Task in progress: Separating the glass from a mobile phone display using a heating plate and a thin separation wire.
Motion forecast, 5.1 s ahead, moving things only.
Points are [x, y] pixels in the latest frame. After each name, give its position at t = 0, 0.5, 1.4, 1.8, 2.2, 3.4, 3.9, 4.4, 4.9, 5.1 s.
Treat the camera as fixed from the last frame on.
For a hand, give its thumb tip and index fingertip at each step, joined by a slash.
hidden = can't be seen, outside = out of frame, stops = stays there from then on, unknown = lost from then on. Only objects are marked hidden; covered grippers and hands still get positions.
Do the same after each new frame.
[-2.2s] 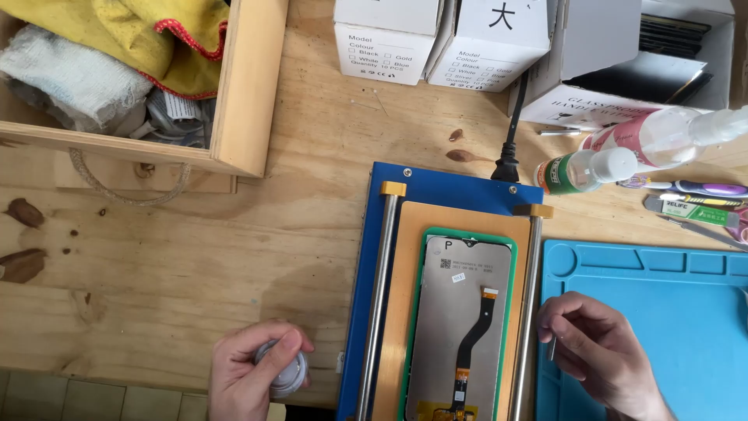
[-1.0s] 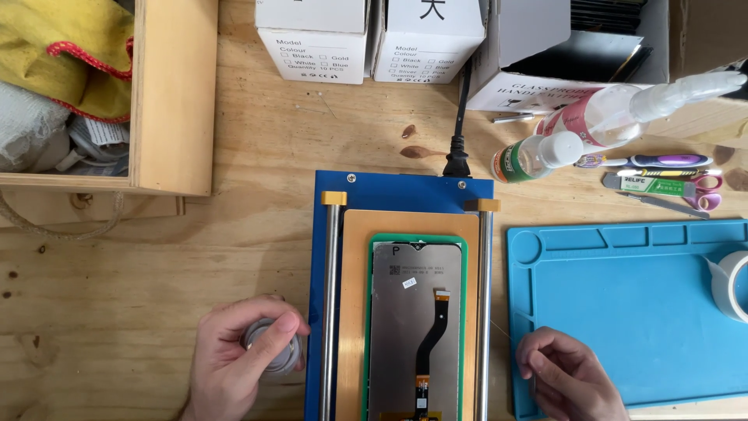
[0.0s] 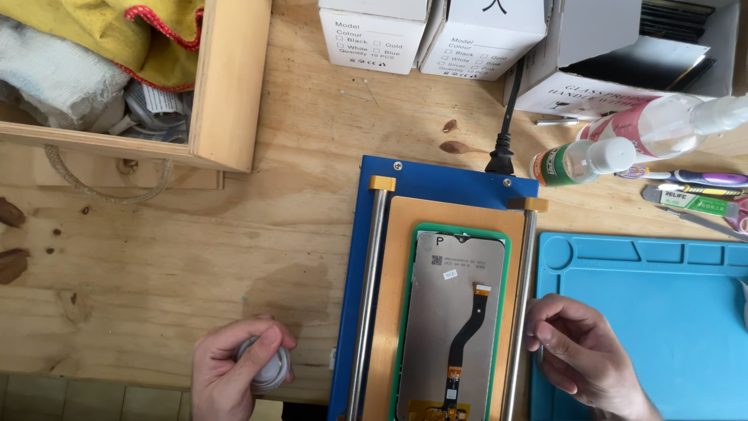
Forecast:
grey wire spool: [265, 364] [282, 347] [313, 339] [286, 357] [274, 353] [309, 332] [279, 359] [272, 354] [302, 335] [305, 332]
small metal rod wire handle: [541, 350] [537, 378] [551, 386] [546, 369] [535, 371] [546, 396] [545, 367] [545, 372] [542, 405] [547, 406]
thin separation wire: hidden hidden hidden [526, 333] hidden [527, 346] stops
left hand: [276, 332]/[290, 348] [291, 321]/[305, 334] [327, 308]/[340, 327] [296, 324]/[311, 339] [281, 321]/[294, 331] [325, 303]/[336, 323] [290, 326]/[307, 341] [280, 324]/[294, 340] [318, 307]/[328, 323] [322, 304]/[332, 321]
right hand: [541, 326]/[534, 334] [538, 348]/[534, 358] [553, 356]/[546, 369] [546, 344]/[538, 353] [537, 345]/[530, 353] [549, 364]/[541, 377] [549, 346]/[535, 341] [544, 345]/[535, 351] [541, 375]/[535, 384] [547, 377]/[541, 387]

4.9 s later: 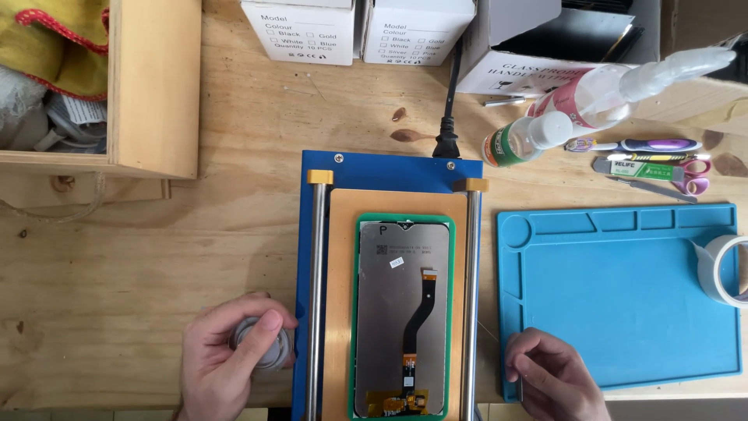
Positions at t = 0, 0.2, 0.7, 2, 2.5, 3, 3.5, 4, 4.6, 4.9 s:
grey wire spool: [263, 344] [266, 340] [255, 367] [252, 339] [261, 355] [228, 389] [221, 382] [254, 346] [263, 361] [247, 382]
small metal rod wire handle: [519, 385] [523, 385] [530, 356] [516, 382] [528, 372] [514, 357] [506, 377] [525, 397] [535, 389] [532, 375]
thin separation wire: [490, 332] [490, 332] [492, 315] [489, 333] [490, 326] [488, 324] [483, 335] [492, 348] [495, 338] [492, 332]
left hand: [277, 314]/[291, 328] [281, 310]/[295, 326] [268, 331]/[286, 346] [263, 311]/[278, 322] [273, 327]/[292, 337] [235, 361]/[251, 365] [226, 353]/[239, 356] [262, 316]/[276, 326] [276, 331]/[293, 343] [258, 349]/[277, 361]
right hand: [516, 356]/[511, 365] [521, 357]/[517, 368] [534, 326]/[527, 336] [515, 352]/[511, 364] [534, 343]/[528, 354] [514, 336]/[507, 343] [505, 349]/[500, 358] [522, 369]/[518, 380] [532, 359]/[528, 371] [532, 344]/[524, 356]

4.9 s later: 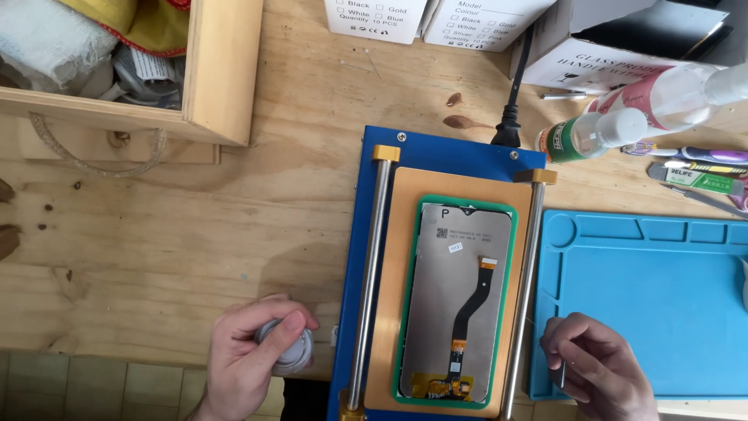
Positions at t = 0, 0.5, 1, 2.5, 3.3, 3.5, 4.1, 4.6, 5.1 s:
grey wire spool: [288, 347] [267, 357] [296, 330] [268, 343] [310, 324] [306, 329] [260, 363] [281, 346] [308, 323]
small metal rod wire handle: [562, 373] [549, 364] [551, 385] [541, 362] [552, 393] [560, 377] [548, 360] [542, 373] [553, 401]
thin separation wire: [532, 325] [529, 330] [527, 334] hidden [533, 340] [537, 332] hidden hidden [526, 342]
left hand: [300, 316]/[315, 331] [280, 328]/[296, 344] [308, 305]/[318, 322] [276, 315]/[291, 328] [326, 298]/[334, 313] [324, 304]/[335, 316] [273, 336]/[290, 350] [296, 322]/[309, 336] [322, 296]/[331, 314]
right hand: [565, 342]/[555, 354] [552, 336]/[544, 346] [555, 357]/[547, 368] [546, 337]/[539, 349] [567, 365]/[557, 376] [575, 351]/[560, 349] [553, 335]/[541, 342] [546, 343]/[537, 356] [554, 368]/[548, 384]

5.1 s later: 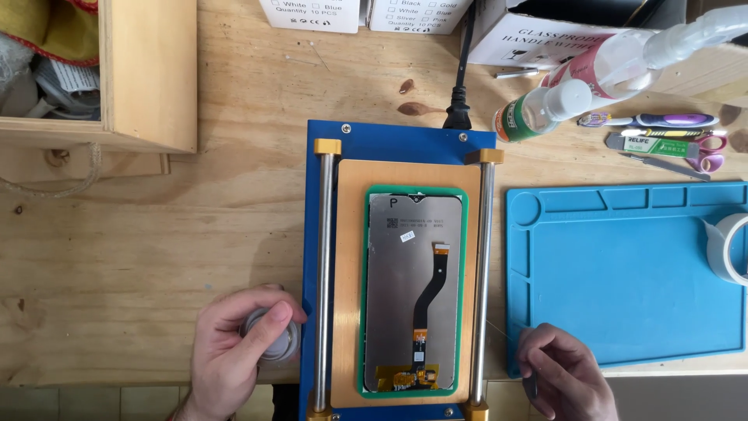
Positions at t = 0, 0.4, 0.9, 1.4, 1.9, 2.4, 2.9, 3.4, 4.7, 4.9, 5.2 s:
grey wire spool: [273, 334] [267, 359] [234, 394] [246, 361] [272, 332] [260, 370] [233, 393] [249, 365] [233, 400] [229, 400] [230, 369]
small metal rod wire handle: [533, 384] [542, 362] [523, 341] [513, 365] [529, 386] [523, 353] [509, 339] [515, 372] [546, 386] [539, 391] [511, 392]
thin separation wire: [498, 330] [505, 320] [503, 326] [501, 332] [498, 337] hidden hidden hidden hidden hidden [492, 349]
left hand: [286, 306]/[299, 322] [276, 327]/[296, 338] [240, 362]/[261, 372] [248, 333]/[267, 336] [283, 305]/[301, 316] [269, 341]/[291, 351] [235, 366]/[263, 373] [254, 338]/[276, 345] [238, 371]/[256, 376] [235, 371]/[254, 378] [230, 340]/[248, 341]
right hand: [532, 350]/[527, 367] [542, 332]/[535, 345] [520, 315]/[515, 323] [514, 336]/[507, 347] [531, 356]/[525, 367] [524, 320]/[516, 334] [513, 312]/[506, 324] [518, 340]/[509, 353] [553, 357]/[543, 371] [545, 362]/[536, 377] [511, 361]/[502, 371]

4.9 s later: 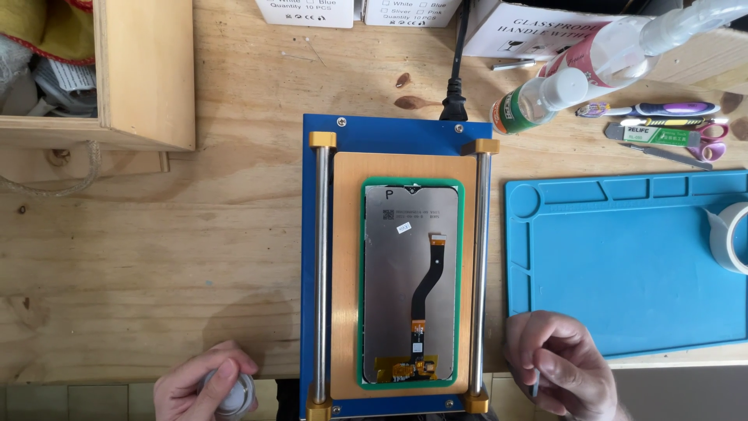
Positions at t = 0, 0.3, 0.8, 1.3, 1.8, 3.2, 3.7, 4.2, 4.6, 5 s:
grey wire spool: [229, 393] [230, 362] [259, 326] [268, 337] [250, 384] [261, 353] [259, 381] [230, 402] [225, 390] [243, 370]
small metal rod wire handle: [535, 381] [509, 383] [526, 394] [538, 390] [533, 359] [535, 390] [543, 353] [526, 351] [514, 375] [524, 392]
thin separation wire: hidden [489, 341] [496, 345] [498, 342] [496, 324] [496, 341] [504, 315] [498, 326] [494, 335] [489, 344]
left hand: [234, 364]/[254, 371] [229, 334]/[247, 335] [263, 294]/[280, 305] [274, 308]/[295, 322] [261, 356]/[278, 363] [275, 324]/[295, 339] [267, 353]/[291, 360] [239, 378]/[260, 384] [232, 365]/[251, 372] [250, 344]/[271, 355]
right hand: [541, 353]/[533, 367] [509, 353]/[500, 363] [523, 365]/[517, 377] [536, 358]/[529, 372] [532, 329]/[525, 343] [533, 356]/[525, 370] [545, 318]/[536, 333] [526, 321]/[518, 334] [511, 342]/[503, 357] [520, 360]/[512, 373]

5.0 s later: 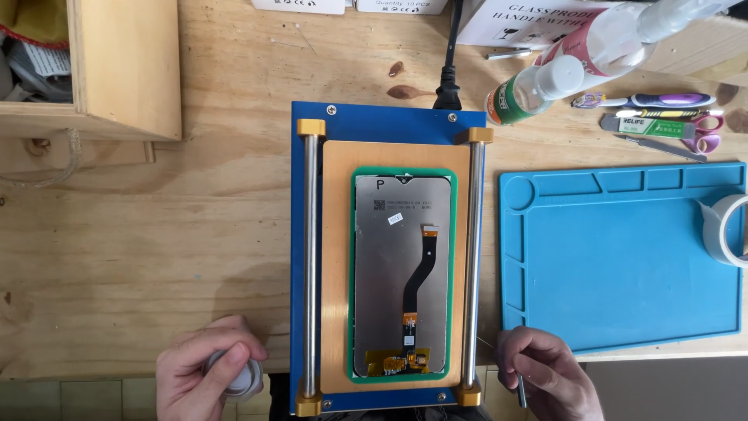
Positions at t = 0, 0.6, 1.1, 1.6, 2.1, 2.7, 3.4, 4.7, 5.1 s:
grey wire spool: [236, 373] [250, 385] [222, 415] [219, 398] [244, 376] [248, 393] [205, 420] [251, 386] [255, 401]
small metal rod wire handle: [521, 391] [534, 378] [520, 359] [505, 372] [520, 396] [530, 378] [511, 367] [528, 398] [539, 381]
left hand: [243, 346]/[265, 357] [260, 359]/[280, 362] [232, 386]/[252, 392] [227, 369]/[248, 378] [255, 348]/[278, 355] [259, 367]/[282, 373] [216, 394]/[236, 400] [265, 360]/[287, 371] [269, 372]/[291, 379]
right hand: [517, 359]/[509, 371] [533, 348]/[525, 362] [515, 329]/[508, 340] [505, 344]/[500, 362] [518, 361]/[514, 376] [531, 350]/[522, 361] [512, 337]/[505, 353] [525, 366]/[519, 377] [539, 349]/[531, 356]

